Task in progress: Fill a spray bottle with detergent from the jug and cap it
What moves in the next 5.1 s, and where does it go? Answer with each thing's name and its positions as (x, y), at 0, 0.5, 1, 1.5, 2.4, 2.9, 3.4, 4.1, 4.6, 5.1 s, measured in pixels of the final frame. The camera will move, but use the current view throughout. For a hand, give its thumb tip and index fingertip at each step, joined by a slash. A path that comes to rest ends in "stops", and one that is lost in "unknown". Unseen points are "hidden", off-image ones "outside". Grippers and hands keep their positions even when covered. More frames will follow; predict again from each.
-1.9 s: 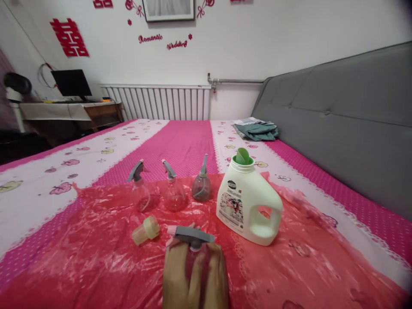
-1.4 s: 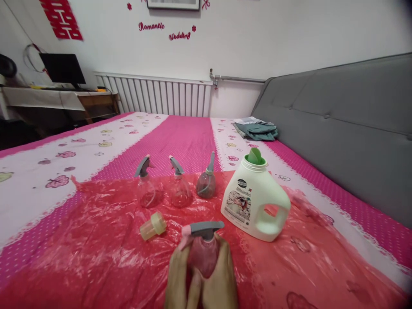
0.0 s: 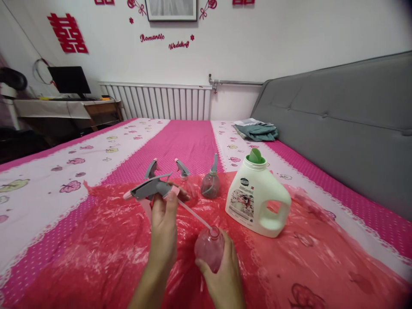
clear pink spray bottle body: (210, 249) (210, 248) (212, 250) (209, 251) (213, 247) (219, 249) (185, 234) (176, 217) (172, 197) (179, 188)
gray and pink spray head with tube: (154, 189) (164, 193) (137, 169) (131, 208) (150, 217) stops
white detergent jug with green spout: (256, 197) (256, 197) (256, 197) (256, 197) (256, 197) (256, 197) (254, 198) (268, 213) (265, 230) (258, 227)
left hand: (171, 188)/(176, 190) (182, 195)/(188, 197) (162, 175)/(168, 174) (138, 210)/(147, 204) (170, 260)/(169, 233) (221, 269)/(197, 232) (188, 247)/(172, 219) (177, 232)/(159, 209) (168, 211)/(155, 179) (172, 203)/(169, 166)
right hand: (204, 257)/(218, 231) (205, 255)/(219, 232) (206, 254)/(219, 232) (205, 253)/(219, 233) (205, 254)/(223, 230) (206, 261)/(229, 227) (270, 199)/(279, 194) (296, 213)/(295, 203) (293, 225)/(287, 214) (282, 217)/(274, 205)

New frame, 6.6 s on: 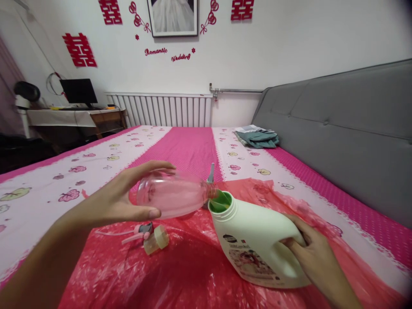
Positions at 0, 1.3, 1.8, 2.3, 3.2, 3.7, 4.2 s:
clear pink spray bottle body: (174, 195) (179, 188) (180, 185) (183, 183) (185, 180) (188, 178) (197, 170)
left hand: (162, 211)/(172, 169) (165, 202)/(181, 163) (168, 200)/(185, 163) (171, 196)/(186, 161) (172, 193)/(189, 160) (177, 189)/(194, 158) (193, 180)/(206, 155)

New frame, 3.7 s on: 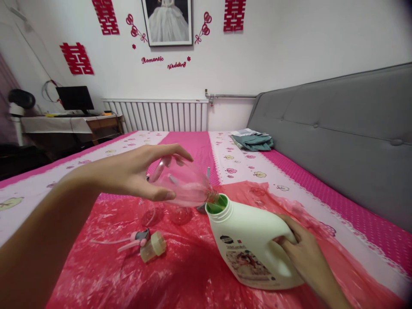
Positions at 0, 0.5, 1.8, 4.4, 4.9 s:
clear pink spray bottle body: (182, 183) (190, 175) (215, 177) (180, 286) (181, 286)
white detergent jug with green spout: (252, 243) (252, 242) (251, 243) (245, 216) (247, 216)
left hand: (172, 194)/(188, 163) (186, 185)/(199, 160) (221, 190)/(227, 164) outside/(165, 267) (182, 303)/(166, 267)
right hand: (274, 234)/(266, 220) (274, 235)/(266, 220) (271, 234)/(265, 222) (267, 219)/(274, 219) (268, 221)/(287, 205)

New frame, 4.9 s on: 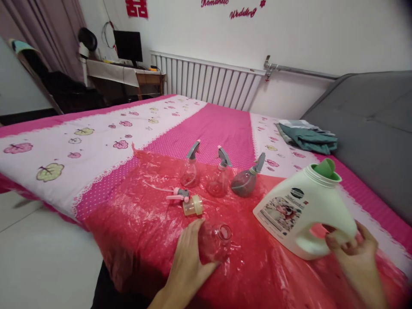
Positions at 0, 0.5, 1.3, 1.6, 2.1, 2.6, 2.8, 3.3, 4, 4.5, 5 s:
clear pink spray bottle body: (215, 241) (222, 239) (226, 250) (223, 246) (224, 246) (224, 246) (224, 247) (223, 243) (239, 242) (231, 246) (230, 246)
gray and pink spray head with tube: (181, 194) (181, 194) (183, 194) (173, 168) (184, 188) (234, 214) (234, 217) (232, 214) (247, 219) (256, 220) (247, 225)
left hand: (212, 253)/(204, 221) (219, 258)/(207, 219) (181, 197)/(188, 198) (167, 174)/(166, 171) (177, 190)/(168, 185) (222, 210)/(220, 207) (225, 209)/(223, 213) (221, 207)/(217, 213) (236, 214)/(236, 209) (234, 266)/(224, 224) (234, 263)/(231, 226)

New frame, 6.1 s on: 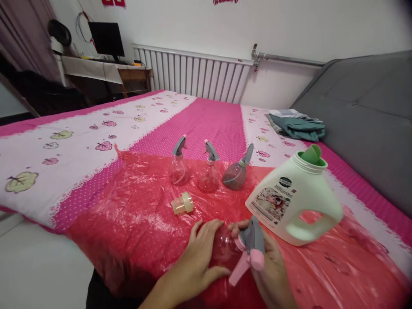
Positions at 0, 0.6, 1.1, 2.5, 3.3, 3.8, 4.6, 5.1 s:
clear pink spray bottle body: (225, 246) (222, 243) (221, 246) (222, 246) (228, 249) (232, 251) (218, 239) (219, 239)
gray and pink spray head with tube: (252, 240) (244, 232) (249, 233) (242, 235) (239, 237) (242, 237) (238, 215) (239, 218)
left hand: (222, 267)/(225, 225) (225, 267)/(224, 224) (225, 265)/(222, 222) (213, 254)/(214, 218) (230, 232)/(240, 222) (239, 231)/(236, 194) (225, 254)/(219, 216) (228, 255)/(221, 216)
right hand: (247, 239)/(237, 228) (233, 244)/(231, 227) (234, 245)/(230, 230) (222, 235)/(225, 225) unknown

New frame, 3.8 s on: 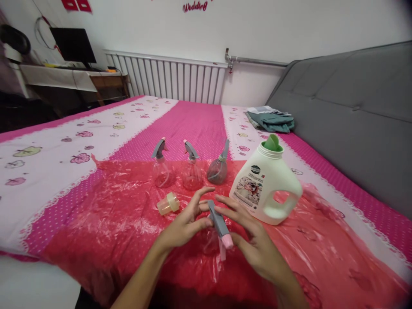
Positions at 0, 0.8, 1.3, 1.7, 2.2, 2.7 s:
clear pink spray bottle body: (211, 238) (204, 232) (205, 232) (206, 230) (206, 229) (202, 231)
gray and pink spray head with tube: (219, 224) (216, 205) (218, 208) (220, 203) (222, 202) (218, 207)
left hand: (216, 218)/(215, 188) (211, 245)/(204, 211) (213, 245)/(206, 210) (212, 241)/(207, 209) (210, 240)/(206, 208) (207, 244)/(202, 210)
right hand: (223, 228)/(212, 206) (208, 209)/(216, 205) (211, 217)/(212, 212) (215, 215)/(216, 206) (214, 212)/(215, 204) (209, 216)/(206, 209)

